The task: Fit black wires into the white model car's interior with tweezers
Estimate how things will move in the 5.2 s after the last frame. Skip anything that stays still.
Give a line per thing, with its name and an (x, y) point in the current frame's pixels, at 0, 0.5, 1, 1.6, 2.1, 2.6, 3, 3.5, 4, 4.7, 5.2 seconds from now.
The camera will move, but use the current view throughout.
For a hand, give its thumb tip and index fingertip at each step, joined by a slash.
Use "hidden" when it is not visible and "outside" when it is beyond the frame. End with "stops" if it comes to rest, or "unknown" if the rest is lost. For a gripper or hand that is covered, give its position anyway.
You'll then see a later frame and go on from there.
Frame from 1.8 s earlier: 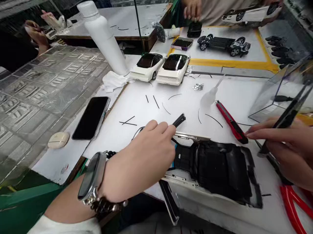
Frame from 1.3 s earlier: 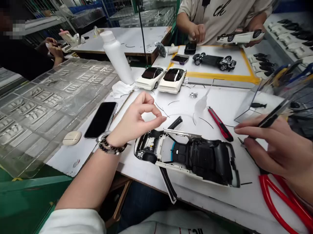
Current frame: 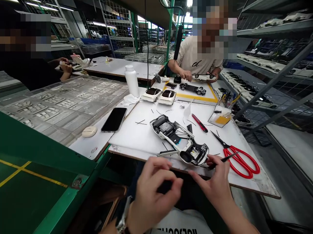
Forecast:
black metal tweezers: (223, 161) (226, 142) (242, 154) (212, 182) (201, 182) (218, 173) (214, 171) (209, 179) (207, 179) (206, 179) (208, 132)
thin black wire: hidden (157, 147) (157, 147) (157, 147) (171, 153) (184, 158) (178, 145) (165, 153) (164, 153) (165, 152) hidden
left hand: (175, 180)/(177, 185) (137, 168)/(139, 176) (139, 163)/(139, 171) (147, 167)/(148, 176) (155, 173)/(157, 182) (161, 182)/(163, 179) (168, 173)/(169, 169) (169, 161)/(170, 158) (169, 161)/(162, 163) (170, 160)/(161, 165) (163, 145)/(156, 143)
right hand: (193, 169)/(208, 155) (210, 152)/(216, 140) (225, 160)/(226, 148) (209, 184)/(215, 187) (201, 181)/(206, 191) (209, 171)/(215, 172) (211, 169)/(216, 171) (203, 181)/(209, 177) (201, 181)/(206, 178) (199, 180)/(204, 178) (198, 135)/(206, 135)

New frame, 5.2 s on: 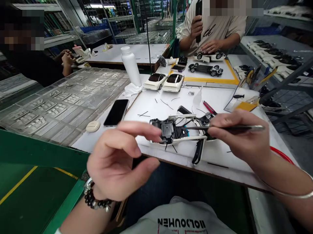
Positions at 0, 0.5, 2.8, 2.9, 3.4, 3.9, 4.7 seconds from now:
black metal tweezers: (225, 128) (206, 115) (200, 127) (204, 121) (204, 118) (199, 128) (194, 129)
left hand: (156, 154)/(143, 153) (172, 117)/(182, 117) (158, 126)/(161, 120) (151, 128)/(152, 119) (150, 128)/(150, 123) stops
right hand: (209, 132)/(222, 133) (200, 118)/(210, 121) (201, 128)/(201, 131) (199, 122)/(199, 124) (200, 123)/(205, 121) (196, 130)/(200, 132) (197, 129)/(198, 133)

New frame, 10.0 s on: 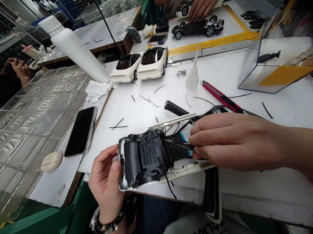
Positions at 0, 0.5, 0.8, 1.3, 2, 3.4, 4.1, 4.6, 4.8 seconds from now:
black metal tweezers: (192, 148) (192, 148) (192, 147) (192, 148) (192, 148) (192, 145) (191, 142) stops
left hand: (116, 158)/(114, 149) (117, 159)/(114, 148) (116, 159)/(114, 148) (117, 159)/(114, 148) (117, 159)/(114, 148) (158, 162)/(172, 155) (156, 164)/(172, 158) (156, 165)/(171, 160) (154, 162)/(168, 157)
right hand: (200, 153)/(208, 159) (200, 152)/(209, 160) (200, 154)/(208, 158) (206, 155)/(205, 158) (201, 151)/(206, 159) (201, 150)/(205, 157) (200, 143)/(202, 152) stops

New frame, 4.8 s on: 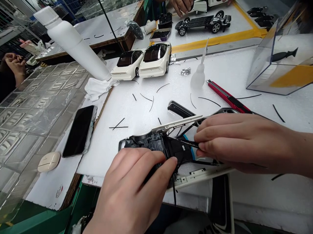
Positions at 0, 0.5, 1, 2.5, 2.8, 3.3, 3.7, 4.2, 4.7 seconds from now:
black metal tweezers: (197, 146) (198, 146) (198, 145) (302, 145) (293, 168) stops
small translucent glue bottle: (198, 77) (198, 77) (198, 77) (198, 77) (198, 77) (196, 63) hidden hidden (190, 133)
left hand: (158, 168)/(174, 162) (160, 168)/(175, 162) (162, 168)/(176, 161) (157, 167)/(173, 161) (156, 167)/(173, 161) (160, 170)/(172, 162) (160, 169)/(173, 162) (165, 169)/(174, 161) (165, 169)/(175, 162)
right hand: (208, 149)/(213, 159) (210, 147)/(214, 159) (208, 147)/(214, 159) (309, 151)/(283, 152) (249, 92)/(246, 80) (193, 73)/(207, 65) (224, 42)/(226, 62) (189, 133)/(208, 125) (181, 137)/(202, 131)

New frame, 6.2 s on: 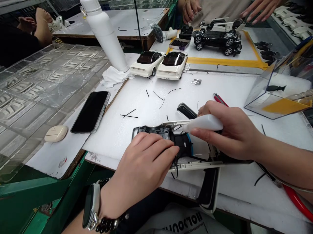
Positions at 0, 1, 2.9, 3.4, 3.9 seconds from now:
white model car body with open doors: (188, 146) (189, 146) (199, 145) (198, 145) (195, 145)
black metal tweezers: (267, 173) (267, 173) (267, 173) (217, 106) (195, 115)
thin black wire: (177, 168) (176, 167) (164, 138) (163, 139) (164, 144)
small translucent glue bottle: (204, 124) (220, 108) (219, 86) stops
left hand: (171, 154)/(179, 151) (171, 154)/(178, 150) (169, 134)/(175, 129) (168, 133)/(174, 129) (167, 137)/(174, 133)
right hand: (193, 131)/(209, 130) (206, 113)/(224, 113) unknown

